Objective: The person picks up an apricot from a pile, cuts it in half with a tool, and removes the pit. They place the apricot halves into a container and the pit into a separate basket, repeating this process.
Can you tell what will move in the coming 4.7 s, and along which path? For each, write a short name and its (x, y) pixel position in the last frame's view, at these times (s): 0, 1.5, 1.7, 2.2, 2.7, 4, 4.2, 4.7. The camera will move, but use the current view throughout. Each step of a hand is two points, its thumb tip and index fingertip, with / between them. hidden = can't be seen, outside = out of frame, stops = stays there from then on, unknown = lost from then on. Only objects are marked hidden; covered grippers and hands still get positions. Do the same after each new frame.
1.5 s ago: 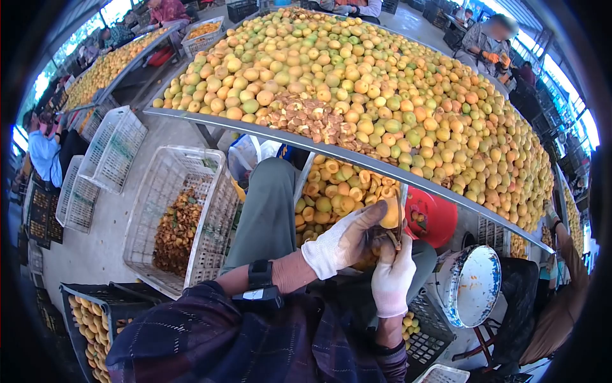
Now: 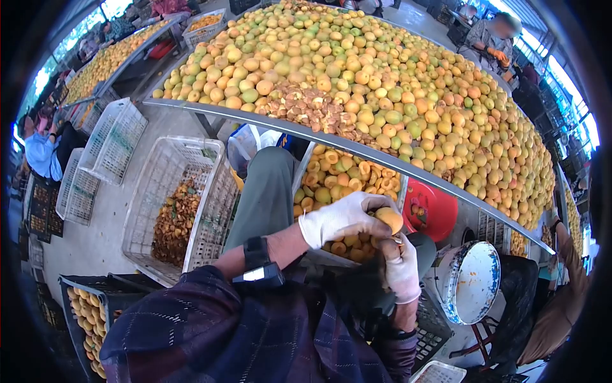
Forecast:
red-handled curved pitting knife: (394, 239) (456, 201) (449, 195) (420, 189) (431, 190) (405, 210) (400, 212) (413, 222)
orange-yellow apricot: (388, 220) (381, 223) (375, 217) (359, 181) (375, 201) (383, 203) (381, 204) hidden
left hand: (387, 238)/(401, 220) (379, 204)/(392, 214) (378, 211)/(387, 207) (353, 169)/(366, 178) (369, 185)/(382, 194) (371, 197)/(371, 200) (357, 114)/(353, 101) (356, 214)/(364, 197)
right hand: (387, 236)/(380, 243) (468, 198)/(437, 182) (444, 179)/(423, 173) (409, 173)/(394, 172) (425, 164)/(419, 162) (390, 205)/(382, 209) (384, 208)/(380, 213) (405, 214)/(398, 213)

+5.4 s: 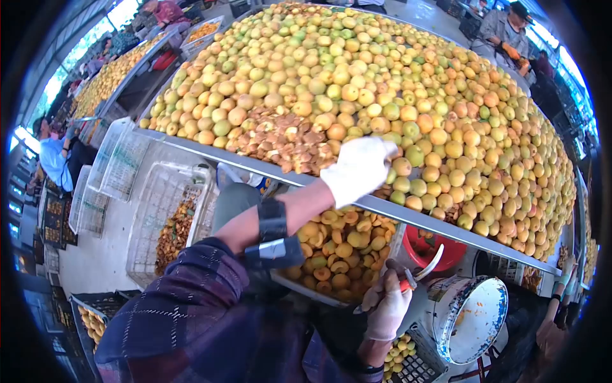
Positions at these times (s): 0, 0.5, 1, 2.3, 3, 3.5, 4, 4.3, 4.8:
red-handled curved pitting knife: (407, 280) (419, 291) (382, 279) (428, 288) (405, 296) (375, 292) (375, 293) (372, 303) (365, 315)
yellow-green apricot: hidden hidden (483, 243) (388, 279) (364, 254) (366, 267) (366, 280) (357, 290) (360, 297)
left hand: (387, 166)/(391, 159) (408, 132)/(414, 123) (464, 248)/(483, 233) (382, 275)/(404, 263) (347, 239)/(375, 248) (348, 256)/(380, 257) (363, 288)/(378, 267) (349, 302)/(372, 279) (349, 314)/(375, 287)
right hand: (392, 274)/(390, 263) (406, 283)/(404, 274) (373, 270)/(366, 269) (398, 293)/(401, 262) (380, 295)/(391, 271) (362, 296)/(375, 285) (361, 296)/(366, 284) (359, 305)/(361, 295) (357, 319)/(354, 307)

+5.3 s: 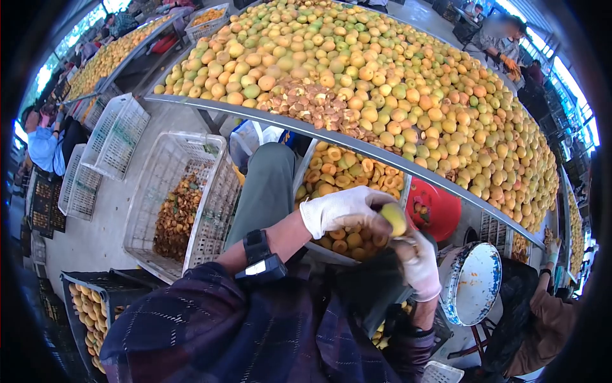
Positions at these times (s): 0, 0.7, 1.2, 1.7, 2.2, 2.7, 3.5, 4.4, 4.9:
red-handled curved pitting knife: (403, 242) (469, 213) (451, 196) (442, 193) (428, 188) (435, 195) (444, 203) (430, 207) (430, 204)
yellow-green apricot: (392, 219) (390, 224) (386, 214) (382, 206) (362, 173) (375, 196) (384, 204) (374, 202) (369, 201)
left hand: (385, 236)/(397, 219) (389, 202)/(401, 220) (389, 204)/(400, 202) (384, 215)/(388, 194) (361, 160)/(370, 173) (369, 180)/(387, 192) (382, 188)/(387, 199) (374, 187)/(379, 192) (371, 183)/(382, 189)
right hand: (407, 242)/(402, 238) (487, 218)/(454, 189) (467, 189)/(436, 176) (439, 173)/(421, 175) (419, 168)/(410, 173) (430, 170)/(421, 169) (438, 180)/(426, 177) (419, 181)/(409, 189) (425, 179)/(410, 175)

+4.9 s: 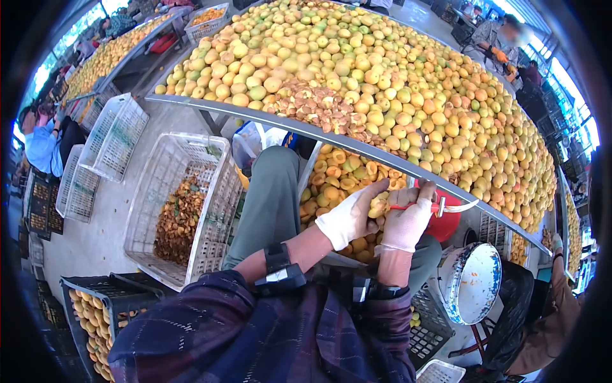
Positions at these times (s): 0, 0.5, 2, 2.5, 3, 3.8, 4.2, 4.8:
red-handled curved pitting knife: (438, 208) (445, 200) (421, 208) (399, 214) (400, 215) (434, 213) (411, 223) (420, 225)
yellow-green apricot: (379, 205) (367, 189) (406, 193) hidden hidden hidden hidden hidden
yellow apricot: hidden hidden hidden hidden hidden (405, 180) (405, 192) (418, 204)
left hand: (382, 188)/(391, 193) (364, 176)/(374, 180) (398, 189)/(395, 191) (343, 102)/(341, 83) (380, 119)/(379, 113) (396, 165)/(411, 184) (395, 178)/(409, 189) (408, 195)/(423, 199)
right hand: (434, 184)/(419, 180) (431, 173)/(421, 171) (407, 195)/(403, 193) (387, 209)/(386, 213) (385, 209)/(383, 209) (423, 214)/(418, 208) (399, 227)/(412, 216) (408, 230)/(419, 221)

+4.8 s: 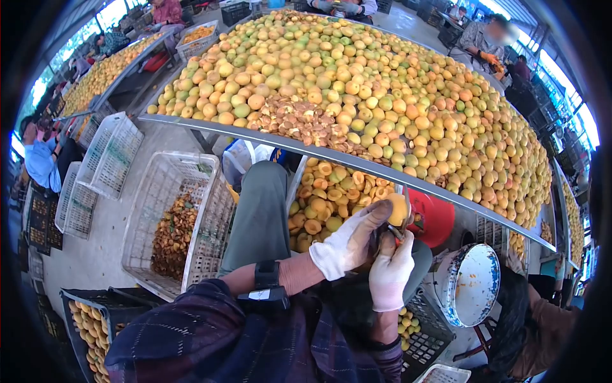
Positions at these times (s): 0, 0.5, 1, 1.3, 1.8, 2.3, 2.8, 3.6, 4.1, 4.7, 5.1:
red-handled curved pitting knife: (401, 230) (396, 239) (395, 244) (390, 255) (448, 253) (453, 230) (441, 213) (418, 194) (435, 208) (430, 213) (435, 199)
yellow apricot: (395, 209) (392, 219) (394, 225) (387, 237) (383, 235) (382, 238) (380, 235) (361, 200) (375, 210) (374, 221) (356, 197)
left hand: (383, 201)/(402, 203) (386, 215)/(404, 217) (390, 231)/(400, 220) (385, 252)/(392, 230) (385, 221)/(397, 228) (381, 217)/(392, 233) (388, 226)/(394, 226) (354, 182)/(365, 195) (371, 194)/(379, 202) (371, 204)/(375, 216) (359, 196)/(365, 193)
right hand: (389, 235)/(400, 226) (385, 238)/(390, 227) (383, 244)/(384, 235) (378, 256)/(383, 247) (437, 238)/(436, 229) (459, 220)/(440, 206) (443, 197)/(426, 189) (413, 177)/(405, 178) (431, 184)/(421, 180) (428, 195)/(414, 190) (415, 189)/(406, 189)

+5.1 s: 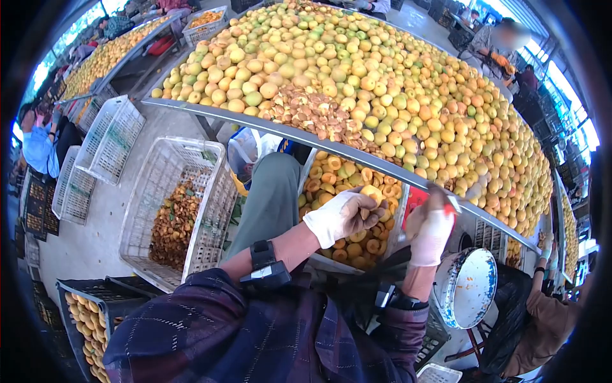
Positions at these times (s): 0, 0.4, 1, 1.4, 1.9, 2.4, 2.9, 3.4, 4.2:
red-handled curved pitting knife: (449, 205) (417, 215) (394, 225) (412, 214) (425, 215) (395, 225) (400, 231) (405, 237) (397, 254)
yellow apricot: (371, 196) (399, 206) hidden hidden hidden hidden hidden hidden hidden
orange apricot: hidden hidden hidden (396, 105) (405, 197) (389, 193) (399, 213) (401, 218) (396, 237)
left hand: (374, 196)/(380, 193) (364, 190)/(378, 180) (367, 93)/(364, 83) (395, 117)/(395, 96) (401, 194)/(401, 188) (383, 187)/(395, 191) (398, 211)/(401, 206) (403, 221)/(406, 210) (398, 251)/(404, 235)
right hand: (431, 194)/(422, 192) (409, 203)/(396, 210) (380, 220)/(380, 224) (396, 207)/(393, 205) (407, 205)/(401, 207) (386, 230)/(394, 222) (391, 237)/(397, 228) (397, 241)/(396, 236) (389, 254)/(390, 252)

